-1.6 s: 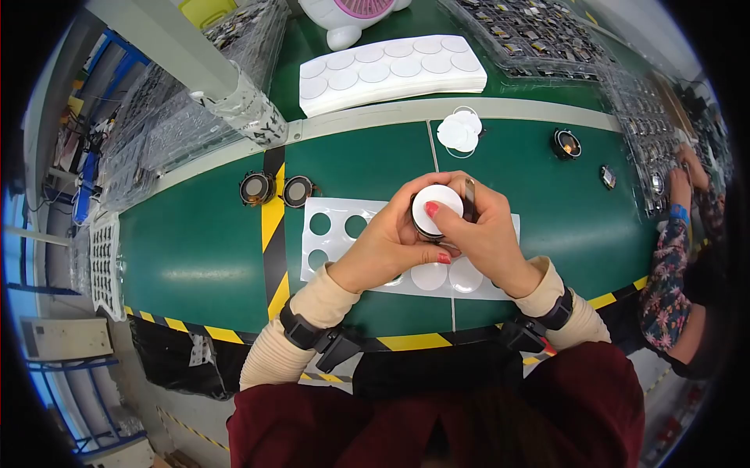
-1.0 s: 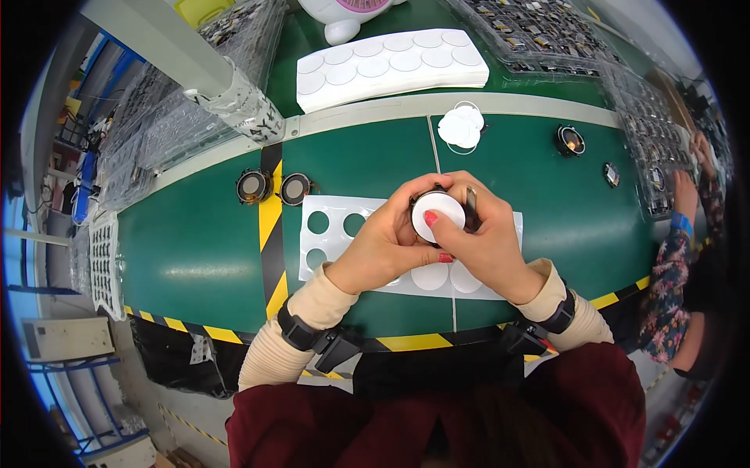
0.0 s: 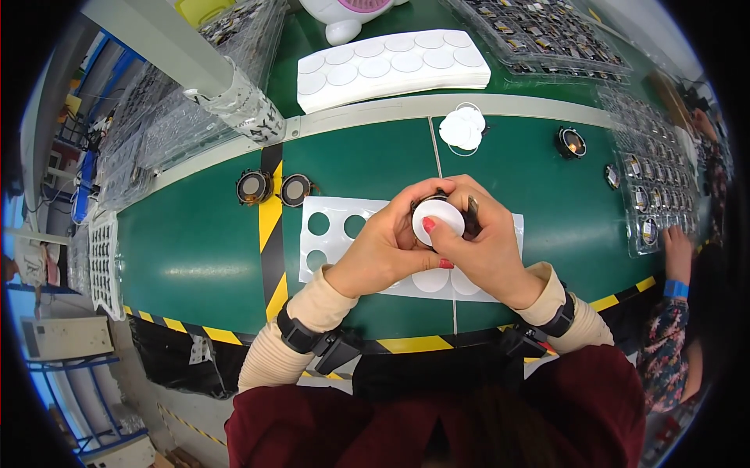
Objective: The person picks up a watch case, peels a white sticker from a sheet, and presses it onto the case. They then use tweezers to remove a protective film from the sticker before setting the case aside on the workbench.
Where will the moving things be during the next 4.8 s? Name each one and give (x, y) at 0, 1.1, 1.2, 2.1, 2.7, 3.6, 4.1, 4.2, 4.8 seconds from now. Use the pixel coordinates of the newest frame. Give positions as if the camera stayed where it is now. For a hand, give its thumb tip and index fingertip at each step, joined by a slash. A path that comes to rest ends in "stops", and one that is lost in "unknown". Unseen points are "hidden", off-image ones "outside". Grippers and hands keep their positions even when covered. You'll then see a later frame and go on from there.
round black watch case: (437, 219) (425, 205) (416, 195) (395, 185) (394, 158) (355, 174) (351, 176) (344, 179) (381, 183)
metal tweezers: (472, 212) (451, 187) (455, 188) (504, 191) hidden hidden hidden hidden (466, 202)
round white sticker: (438, 222) (425, 203) (416, 191) (395, 184) (394, 158) (354, 174) (350, 176) (343, 179) (380, 182)
left hand: (444, 264)/(446, 180) (439, 239)/(439, 171) (436, 230)/(430, 160) (390, 169)/(397, 161) (386, 142)/(397, 139) (345, 151)/(361, 148) (350, 156)/(359, 149) (346, 159)/(356, 149) (372, 180)/(389, 156)
right hand: (433, 225)/(446, 228) (416, 210)/(418, 166) (419, 202)/(421, 162) (476, 163)/(452, 156) (483, 151)/(465, 146) (465, 147)/(453, 149) (449, 177)/(449, 178) (443, 179)/(443, 179) (446, 216)/(446, 198)

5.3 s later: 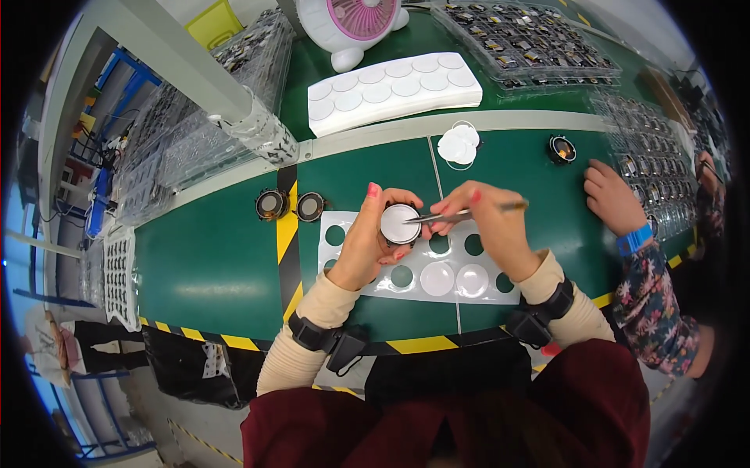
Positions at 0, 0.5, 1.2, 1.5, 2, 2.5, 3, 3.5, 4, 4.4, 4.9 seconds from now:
round black watch case: (400, 225) (400, 221) (407, 214) (394, 211) (395, 212) (423, 204) (427, 199) (431, 194) (411, 193) (431, 214) (430, 216)
small round watch module: (603, 188) (603, 188) (603, 188) (603, 188) (603, 188) (589, 208) (247, 265) (233, 284) stops
metal tweezers: (464, 214) (457, 213) (435, 246) (441, 271) (547, 220) (609, 184) (263, 237) (362, 215) (489, 191) (476, 229) (477, 227)
round white sticker: (400, 222) (398, 232) (433, 186) (446, 169) (464, 145) hidden hidden hidden hidden hidden hidden
left hand: (371, 181)/(414, 204) (361, 177)/(413, 201) (406, 216)/(422, 197) (389, 205)/(402, 187) (391, 207)/(407, 189) (420, 205)/(433, 184) (422, 191)/(433, 172) (428, 180)/(439, 176) (395, 181)/(415, 164) (405, 193)/(444, 191) (404, 198)/(442, 194)
right hand: (462, 206)/(445, 214) (472, 171)/(445, 208) (422, 236)/(426, 222) (419, 248)/(423, 244) (492, 146)/(498, 127) (584, 198)/(587, 206) (246, 263)/(253, 255) (317, 199)/(316, 189) (494, 191)/(477, 178) (469, 231)/(455, 218) (470, 230)/(457, 219)

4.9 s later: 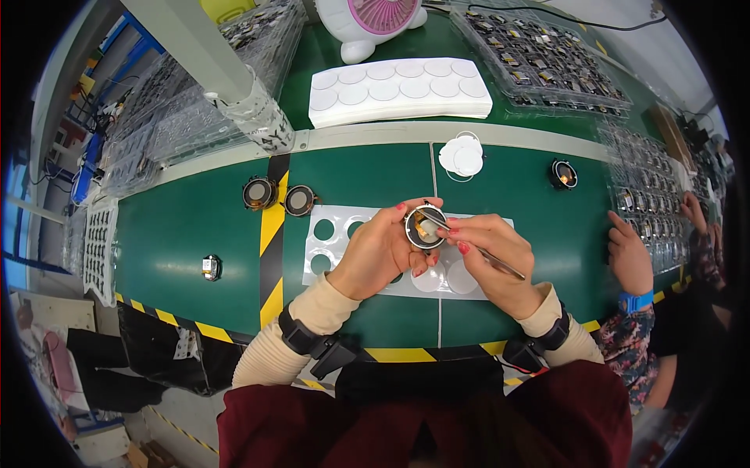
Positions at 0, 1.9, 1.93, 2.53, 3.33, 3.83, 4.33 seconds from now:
round black watch case: (425, 226) (432, 224) (432, 224) (428, 231) (420, 229) (422, 230) (409, 213)
metal tweezers: (472, 245) (481, 261) (481, 261) (484, 265) (478, 251) (478, 252) (484, 248)
left hand: (401, 205)/(440, 205) (425, 237)/(434, 196) (425, 237)/(434, 195) (431, 251)/(436, 195) (432, 260)/(426, 196) (435, 260)/(426, 201) (428, 243)/(411, 186)
right hand: (464, 246)/(453, 234) (468, 250)/(458, 238) (468, 251)/(458, 238) (471, 257)/(459, 246) (471, 251)/(461, 235) (474, 250)/(463, 237) (482, 243)/(469, 226)

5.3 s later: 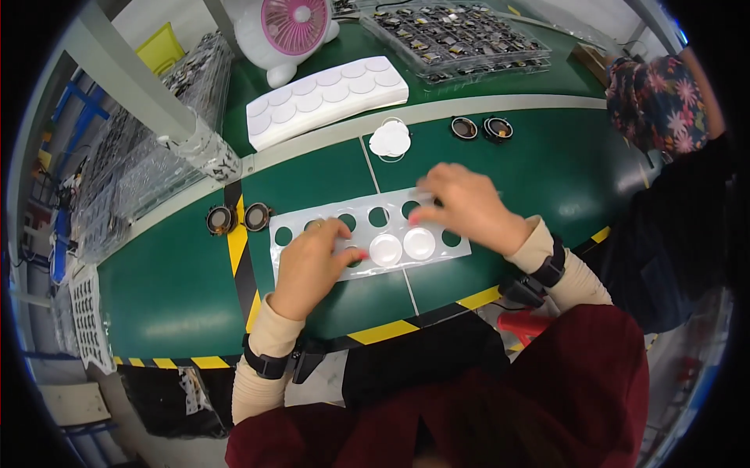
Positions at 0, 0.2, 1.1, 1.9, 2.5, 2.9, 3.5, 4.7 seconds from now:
round black watch case: (257, 215) (257, 215) hidden (330, 205) (333, 204) (342, 207) (351, 209) (378, 220)
metal tweezers: hidden hidden (457, 190) (421, 194) (421, 195) (420, 197) (419, 191) (410, 201)
round white sticker: (418, 243) (418, 243) (425, 203) (394, 188) (394, 195) (390, 202) (385, 206) (384, 228)
left hand: (358, 246)/(343, 236) (359, 262)/(343, 246) (269, 214)/(257, 197) (319, 182)/(347, 183) (326, 190)/(349, 179) (346, 205)/(355, 187) (353, 208)/(364, 190) unknown
right hand: (422, 206)/(424, 188) (420, 244)/(411, 223) (422, 211)/(421, 204) (392, 182)/(383, 191) (392, 187)/(378, 194) (389, 192)/(375, 194) (383, 200)/(377, 203) (379, 225)/(394, 223)

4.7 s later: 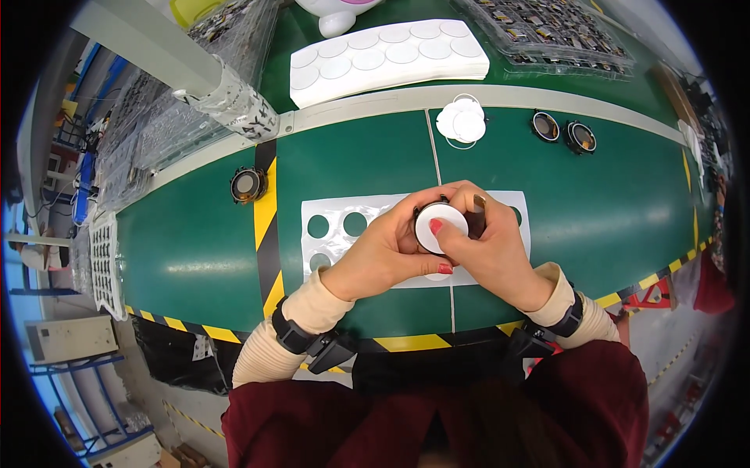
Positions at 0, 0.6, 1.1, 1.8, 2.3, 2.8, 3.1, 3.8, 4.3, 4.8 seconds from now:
round black watch case: (441, 227) (441, 227) (440, 228) (441, 231) (438, 226) (433, 222) (411, 209) (407, 219) (413, 216) (419, 224)
metal tweezers: (479, 206) (479, 206) (474, 210) (477, 213) (470, 204) (473, 199) (524, 183) (483, 196) (468, 182) (463, 162)
round white sticker: (442, 229) (441, 229) (441, 230) (441, 232) (440, 227) (434, 223) (411, 208) (406, 219) (407, 196) (412, 206)
right hand: (438, 227)/(456, 227) (435, 229)/(453, 229) (434, 231)/(446, 225) (428, 222)/(432, 188) (432, 221)/(421, 191) (442, 205)/(420, 176) (490, 166)/(462, 154) (499, 157)/(462, 201) (493, 147)/(460, 171) (440, 202)/(432, 195)

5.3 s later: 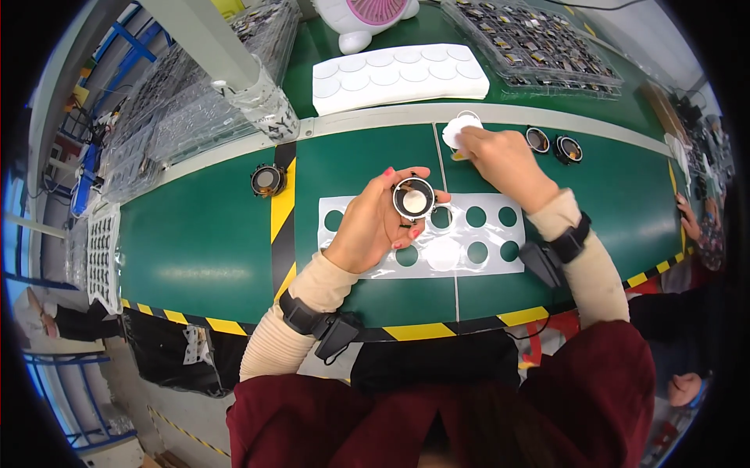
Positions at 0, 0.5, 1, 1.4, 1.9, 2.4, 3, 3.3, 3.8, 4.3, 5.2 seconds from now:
round black watch case: (414, 198) (417, 190) (416, 194) (418, 190) (416, 194) (416, 193) (393, 178) (416, 194) (518, 162) (518, 162) hidden
metal tweezers: (458, 153) (481, 205) (464, 207) (468, 208) (469, 215) (470, 214) (457, 226) (451, 231) (471, 216) hidden hidden
sticker backing sheet with round holes: (423, 236) (423, 236) (423, 236) (423, 236) (423, 236) (423, 236) (423, 236) (423, 236) (423, 236) (416, 257) (125, 304)
round white sticker: (442, 254) (442, 254) (442, 254) (442, 254) (442, 254) (442, 254) (442, 254) (442, 254) (442, 254) (435, 268) (505, 162)
left hand: (395, 175)/(427, 173) (393, 176)/(426, 167) (393, 182)/(429, 169) (400, 182)/(429, 164) (420, 208)/(415, 159) (427, 215)/(411, 162) (408, 194)/(396, 153) (423, 204)/(423, 163) (402, 250)/(395, 236) (405, 257)/(395, 244) (140, 337)/(142, 331)
right hand: (464, 139)/(464, 133) (478, 198)/(457, 187) (456, 208)/(443, 193) (461, 208)/(450, 192) (461, 209)/(449, 194) (462, 210)/(450, 194) (461, 210)/(449, 187) (443, 208)/(443, 188) (470, 211)/(476, 189) (437, 280)/(400, 239) (512, 179)/(496, 175)

